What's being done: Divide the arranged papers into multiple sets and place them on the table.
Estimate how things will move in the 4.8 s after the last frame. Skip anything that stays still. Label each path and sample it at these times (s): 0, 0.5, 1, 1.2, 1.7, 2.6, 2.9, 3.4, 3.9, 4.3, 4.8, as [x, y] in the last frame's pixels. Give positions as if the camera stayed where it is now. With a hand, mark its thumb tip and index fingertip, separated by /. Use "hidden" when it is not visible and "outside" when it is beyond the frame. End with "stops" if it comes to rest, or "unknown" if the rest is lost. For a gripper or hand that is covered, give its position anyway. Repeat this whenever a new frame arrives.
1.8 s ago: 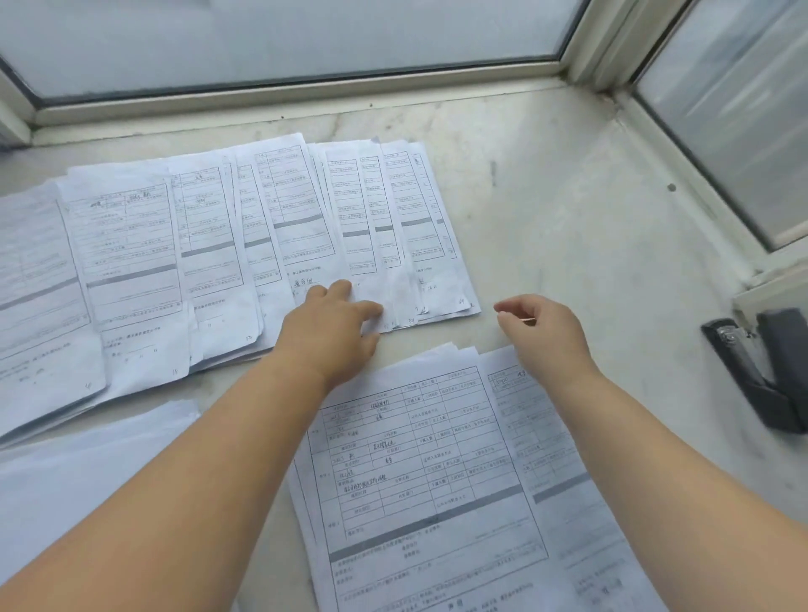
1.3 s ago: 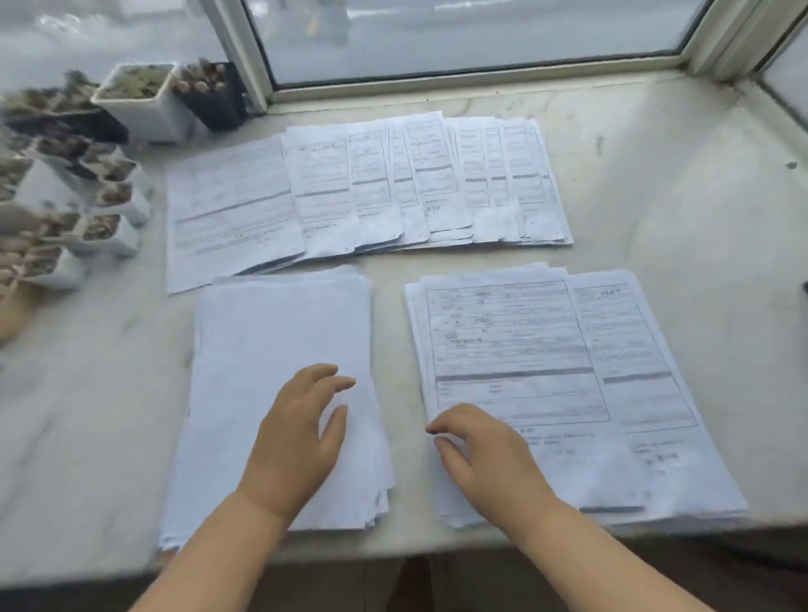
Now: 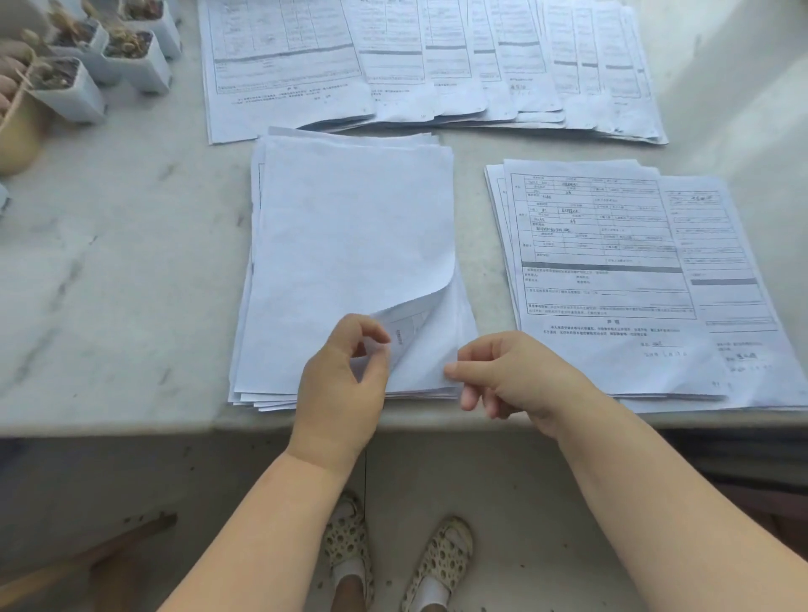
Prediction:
paper set with blank top sheet: [353, 265] [356, 266] [353, 264] [354, 265] [358, 265] [359, 268] [395, 227] [681, 97] [803, 75] [707, 97] [653, 86]
set of printed forms: [624, 67] [624, 67] [624, 67] [624, 67] [624, 67] [624, 67] [624, 67] [624, 67] [624, 67] [609, 32] [635, 57]
left hand: [392, 348]/[391, 346] [393, 352]/[391, 347] [415, 385]/[403, 366] [394, 359]/[397, 370] [391, 350]/[382, 371] [393, 361]/[410, 372] [369, 280]/[355, 219] [625, 113]/[622, 77] [651, 140]/[612, 109] [609, 85]/[581, 85] [627, 118]/[637, 77]
right hand: [442, 369]/[451, 372] [451, 354]/[437, 316] [433, 341]/[437, 306] [460, 305]/[472, 310] [457, 355]/[458, 350] [438, 321]/[429, 320] [510, 295]/[475, 265] [769, 164]/[766, 146] outside [772, 134]/[761, 126] [685, 114]/[673, 101]

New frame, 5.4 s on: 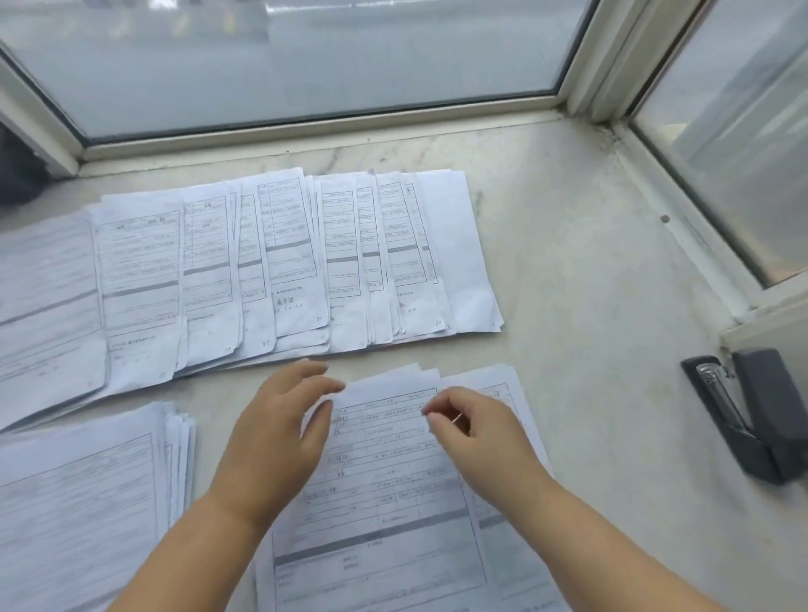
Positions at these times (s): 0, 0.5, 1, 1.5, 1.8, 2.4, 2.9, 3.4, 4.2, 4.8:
set of printed forms: [76, 530] [76, 530] [76, 530] [133, 541] [130, 541] [137, 533] [152, 526] [155, 525] [148, 531] [168, 531]
left hand: [326, 406]/[344, 390] outside outside outside outside outside outside outside outside outside
right hand: [431, 416]/[421, 422] outside outside outside outside outside outside outside outside outside

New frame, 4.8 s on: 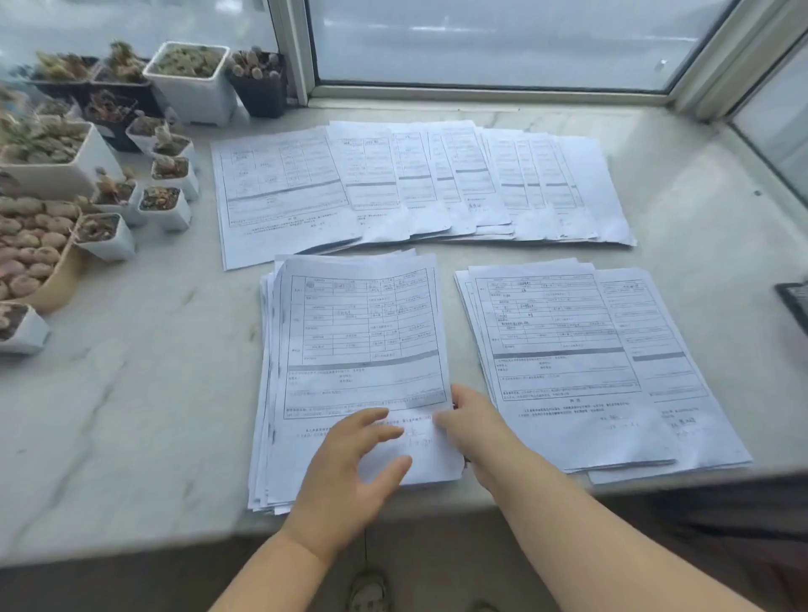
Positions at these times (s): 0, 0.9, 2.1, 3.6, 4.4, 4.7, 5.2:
set of printed forms: [364, 366] [583, 120] [481, 127] [488, 128] hidden hidden hidden
set of printed forms: [371, 183] [371, 183] [373, 185] [342, 142] [362, 181] stops
left hand: [408, 462]/[407, 434] [426, 221]/[432, 205] [429, 205]/[428, 217] [343, 193]/[340, 197] [391, 232]/[408, 219] [388, 273]/[406, 260] [441, 488]/[421, 450]
right hand: [442, 424]/[416, 407] [567, 178]/[561, 178] [483, 177]/[477, 169] [498, 175]/[492, 168] [497, 197]/[487, 194] [461, 316]/[459, 321] [465, 436]/[467, 433]

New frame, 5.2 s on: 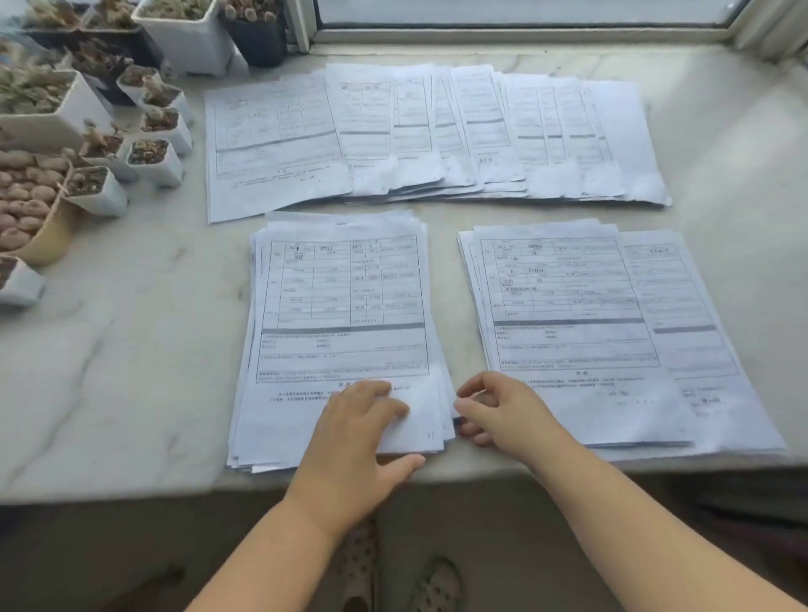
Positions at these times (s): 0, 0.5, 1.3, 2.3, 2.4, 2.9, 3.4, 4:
set of printed forms: [343, 331] [342, 329] [342, 330] [344, 335] [345, 334] [347, 333] [460, 198] outside
left hand: [422, 457]/[407, 417] [402, 440]/[411, 412] [399, 437]/[391, 418] [358, 398]/[340, 441] [359, 399]/[339, 442] [381, 434]/[400, 430] [410, 249]/[392, 216] [656, 248]/[657, 214]
right hand: [456, 405]/[458, 402] [440, 420]/[448, 397] [431, 409]/[453, 401] [432, 394]/[425, 398] [434, 396]/[428, 400] [419, 390]/[416, 391] [532, 291]/[518, 267] outside

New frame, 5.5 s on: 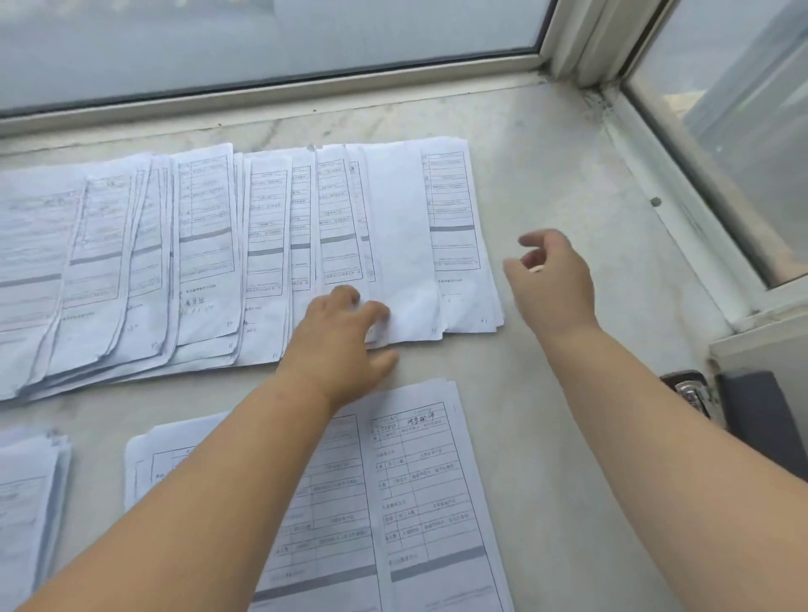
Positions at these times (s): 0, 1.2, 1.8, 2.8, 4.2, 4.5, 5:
set of printed forms: [23, 517] [23, 517] [15, 580] outside outside outside [694, 522]
left hand: [393, 346]/[387, 310] outside outside outside outside outside outside
right hand: [515, 257]/[520, 237] outside outside outside outside outside outside

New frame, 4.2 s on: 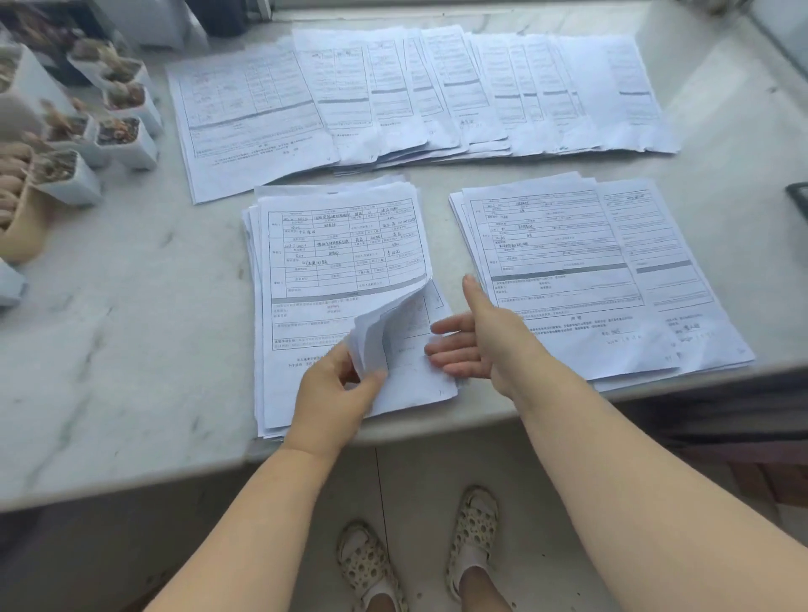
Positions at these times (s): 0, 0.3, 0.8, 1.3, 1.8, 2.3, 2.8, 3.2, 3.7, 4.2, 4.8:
set of printed forms: [347, 297] [360, 289] outside outside [702, 267] [719, 252] [725, 244] stops
set of printed forms with handwriting: [558, 275] [558, 275] [558, 275] [558, 275] [561, 270] [579, 273] [603, 263] [599, 261] [610, 260] [605, 260] [602, 265]
set of printed forms with handwriting: [664, 266] [664, 266] [664, 266] [652, 268] [590, 255] [644, 266] [640, 259] stops
left hand: [392, 369]/[386, 339] [367, 395]/[419, 367] [710, 377]/[660, 298] [668, 368]/[630, 330] [616, 327]/[640, 310] [656, 371]/[664, 338] [668, 349]/[622, 304] [633, 336]/[601, 320] [620, 304]/[615, 337] [642, 327]/[612, 307] [639, 337]/[614, 342]
right hand: [460, 279]/[433, 333] [448, 325]/[430, 320] outside outside [762, 319]/[727, 304] [699, 295]/[680, 288] [722, 292]/[727, 257] [687, 306]/[676, 303] [659, 313]/[667, 317] [659, 293]/[661, 303] [662, 306]/[677, 310]

